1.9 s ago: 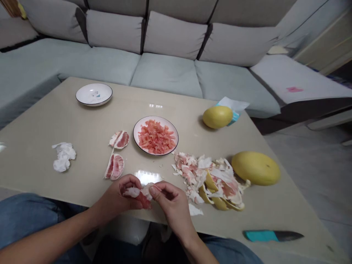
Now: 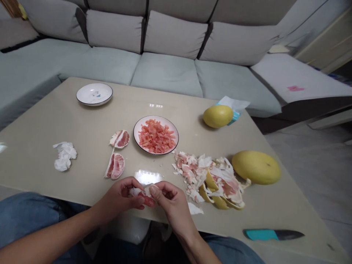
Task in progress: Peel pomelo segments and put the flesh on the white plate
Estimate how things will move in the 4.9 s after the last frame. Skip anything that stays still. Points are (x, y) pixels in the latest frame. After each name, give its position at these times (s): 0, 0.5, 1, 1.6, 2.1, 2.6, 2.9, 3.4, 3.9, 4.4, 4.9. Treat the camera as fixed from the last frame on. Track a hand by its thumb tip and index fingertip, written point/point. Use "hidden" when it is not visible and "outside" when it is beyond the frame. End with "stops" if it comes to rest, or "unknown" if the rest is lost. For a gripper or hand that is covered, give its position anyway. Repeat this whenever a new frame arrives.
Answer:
pink pomelo segment: (142, 197) (138, 192) (138, 190) (138, 188) (136, 194) (134, 197) (132, 196) (135, 200) (134, 192) (141, 186) (141, 189)
small pomelo membrane scrap: (148, 191) (165, 178) (162, 169) stops
left hand: (147, 199)/(143, 193) (140, 184)/(142, 182) (143, 196)/(142, 187) (144, 191)/(141, 185) (149, 201)/(150, 201) (144, 190)/(145, 192) (139, 182)/(142, 187) (142, 186)/(142, 197) (139, 181)/(142, 186) (142, 193)/(148, 182) (140, 182)/(150, 185)
right hand: (150, 187)/(149, 193) (167, 174)/(165, 176) (152, 188)/(148, 186) (155, 187)/(156, 194) (151, 190)/(152, 197) (170, 177)/(166, 178) (172, 173)/(169, 172) (148, 195)/(140, 188) (158, 170)/(155, 168) (164, 144)/(160, 138) (169, 177)/(165, 171)

